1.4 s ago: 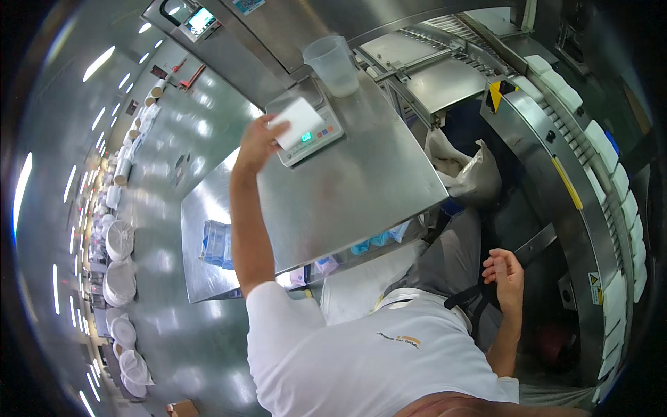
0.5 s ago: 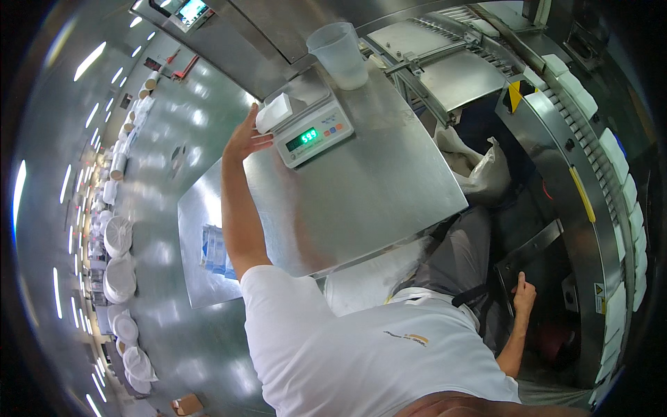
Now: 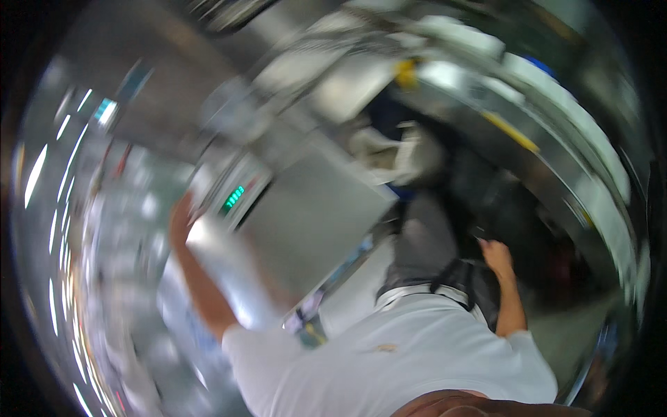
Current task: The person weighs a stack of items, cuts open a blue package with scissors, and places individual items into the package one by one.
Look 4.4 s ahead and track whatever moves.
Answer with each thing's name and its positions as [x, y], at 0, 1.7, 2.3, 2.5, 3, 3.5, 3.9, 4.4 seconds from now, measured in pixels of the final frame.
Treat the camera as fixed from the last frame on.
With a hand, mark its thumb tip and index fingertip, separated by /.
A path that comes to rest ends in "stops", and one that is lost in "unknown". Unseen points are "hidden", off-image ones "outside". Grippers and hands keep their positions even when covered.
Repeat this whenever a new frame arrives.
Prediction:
blue dolphin-print wipes package: [208, 326] [208, 326] [218, 299] [214, 286] [441, 257] [495, 292] [493, 288] [482, 283]
left hand: [196, 207]/[186, 190] [240, 271]/[223, 277] [228, 287]/[206, 297] [229, 275]/[211, 283] [461, 236]/[466, 216] [505, 287]/[503, 276] [507, 275]/[503, 279] [495, 277]/[488, 282]

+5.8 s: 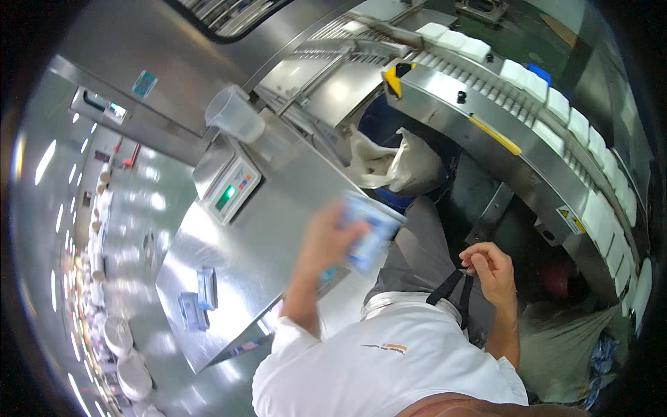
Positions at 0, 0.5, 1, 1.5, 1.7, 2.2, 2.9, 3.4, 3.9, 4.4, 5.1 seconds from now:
white stack of folded wipes: hidden hidden hidden hidden hidden hidden [318, 62] [470, 240] [479, 257] [470, 267] [467, 265]
blue dolphin-print wipes package: [367, 231] [261, 237] [261, 237] [261, 237] [261, 237] [261, 237] [261, 237] [261, 237] [261, 237] [261, 237] hidden
left hand: [361, 224]/[354, 215] [264, 198]/[252, 181] [285, 73]/[269, 76] [273, 70]/[254, 73] [267, 76]/[249, 77] [269, 74]/[253, 74] [308, 52]/[320, 52] [473, 207]/[493, 218] [472, 257]/[481, 244] [466, 263]/[476, 250] [469, 256]/[472, 250]
right hand: [471, 255]/[464, 255] [442, 258]/[438, 260] [453, 261]/[449, 270] [449, 299]/[446, 306] [449, 312]/[448, 319] [436, 309]/[433, 319] [449, 276]/[443, 279] [472, 256]/[489, 237] [497, 267]/[488, 259] [486, 263]/[488, 252] [482, 262]/[493, 262]

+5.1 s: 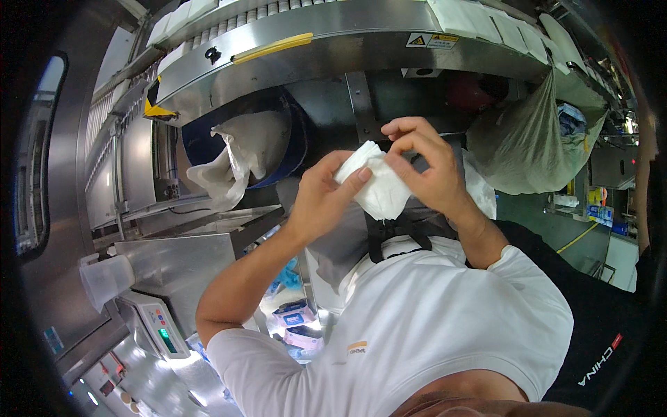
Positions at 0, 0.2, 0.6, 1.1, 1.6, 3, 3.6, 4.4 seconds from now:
white stack of folded wipes: [375, 181] [376, 180] [378, 183] [360, 162] [365, 174] [383, 172] [385, 198] [365, 168]
left hand: [368, 173]/[366, 161] [367, 171]/[365, 161] [359, 172]/[364, 162] [363, 185]/[344, 148] [363, 192]/[356, 161] [374, 183]/[373, 155] [360, 179]/[387, 171] [352, 173]/[347, 157]
right hand: [386, 165]/[398, 153] [394, 159]/[399, 149] [392, 161]/[387, 143] [371, 153]/[374, 124] [368, 166]/[371, 133] [397, 136]/[393, 148] [407, 210]/[392, 177] [378, 158]/[384, 160]

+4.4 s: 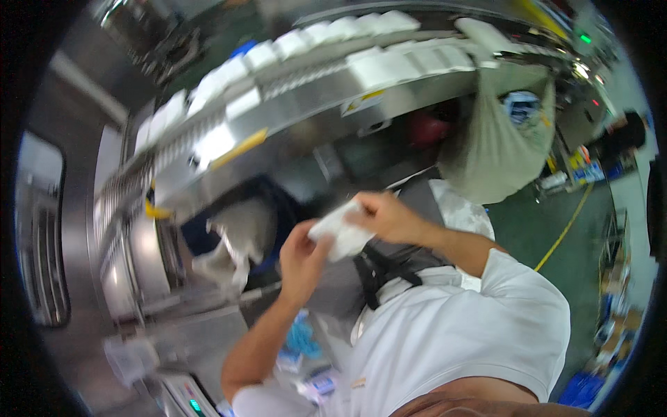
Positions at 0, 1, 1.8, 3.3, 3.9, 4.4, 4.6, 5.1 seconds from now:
white stack of folded wipes: [342, 229] [209, 338] [179, 410] [236, 312] [295, 253] [303, 213] [314, 216] [293, 236]
left hand: [329, 237]/[322, 224] [202, 354]/[192, 350] outside [234, 323]/[210, 309] [298, 259]/[280, 244] [303, 224]/[289, 206] [308, 223]/[308, 199] [289, 229]/[312, 211]
right hand: [346, 218]/[354, 218] [304, 262]/[301, 267] [312, 261]/[315, 263] [282, 310]/[257, 291] [320, 234]/[310, 220] [382, 172]/[360, 185] [381, 208]/[356, 201] [352, 264]/[341, 235]

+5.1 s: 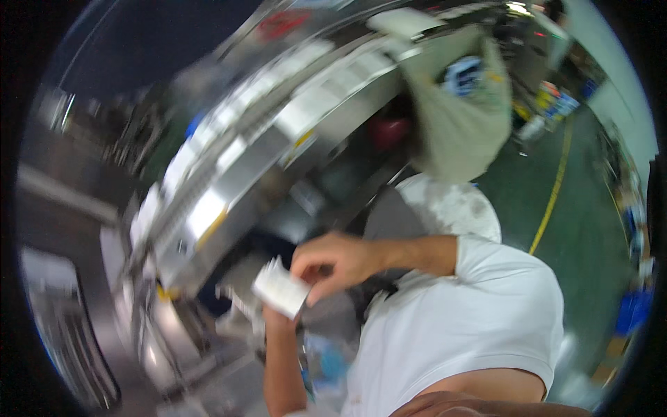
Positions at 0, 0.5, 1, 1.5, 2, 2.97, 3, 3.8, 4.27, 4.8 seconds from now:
white stack of folded wipes: [281, 289] [291, 290] [290, 297] [294, 300] [297, 297] [282, 268] [281, 269] outside outside outside
left hand: [270, 287]/[286, 265] [265, 287]/[283, 266] [276, 283]/[287, 280] [298, 283]/[296, 283] [273, 280]/[293, 269] [282, 275]/[266, 268] [281, 277]/[265, 269] outside outside outside
right hand: [315, 306]/[299, 286] [319, 300]/[303, 281] [322, 321]/[298, 290] [317, 322]/[296, 292] [318, 324]/[294, 289] [296, 269]/[293, 251] [295, 270]/[290, 252] [289, 316]/[276, 311] [298, 307]/[291, 299] [311, 290]/[306, 282]

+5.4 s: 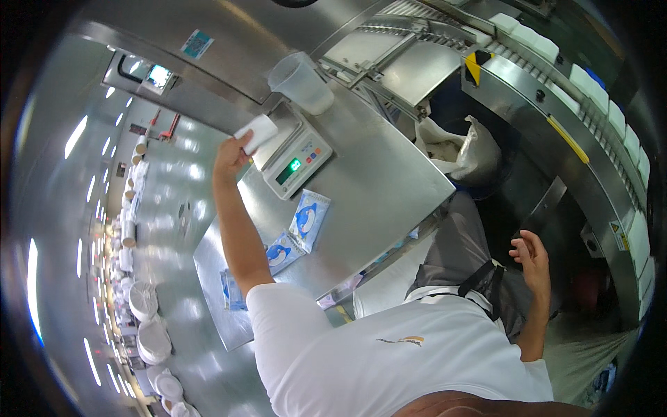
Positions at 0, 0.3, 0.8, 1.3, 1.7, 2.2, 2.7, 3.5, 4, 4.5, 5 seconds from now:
white stack of folded wipes: [256, 132] [259, 151] [259, 152] [244, 153] [477, 183] [555, 222] [577, 228] hidden hidden hidden hidden
blue dolphin-print wipes package: [308, 219] [308, 219] [308, 219] [308, 219] [308, 219] [308, 219] [308, 219] [308, 219] [308, 219] [473, 242] [541, 258]
left hand: [247, 130]/[249, 134] [244, 147]/[249, 163] [239, 152]/[254, 169] [238, 154]/[233, 151] [474, 173]/[459, 153] [562, 218]/[558, 201] [586, 225]/[587, 211] [628, 199]/[633, 181] [393, 188]/[370, 164] [456, 258]/[469, 217] [525, 245]/[522, 243]
right hand: [522, 242]/[521, 232] [522, 238]/[521, 228] [521, 240]/[520, 231] [513, 241]/[517, 229] [552, 186]/[509, 173] [564, 238]/[568, 222] [588, 245]/[586, 235] [573, 279]/[568, 271] [542, 249]/[532, 245] [496, 242]/[489, 233] [559, 266]/[551, 272]

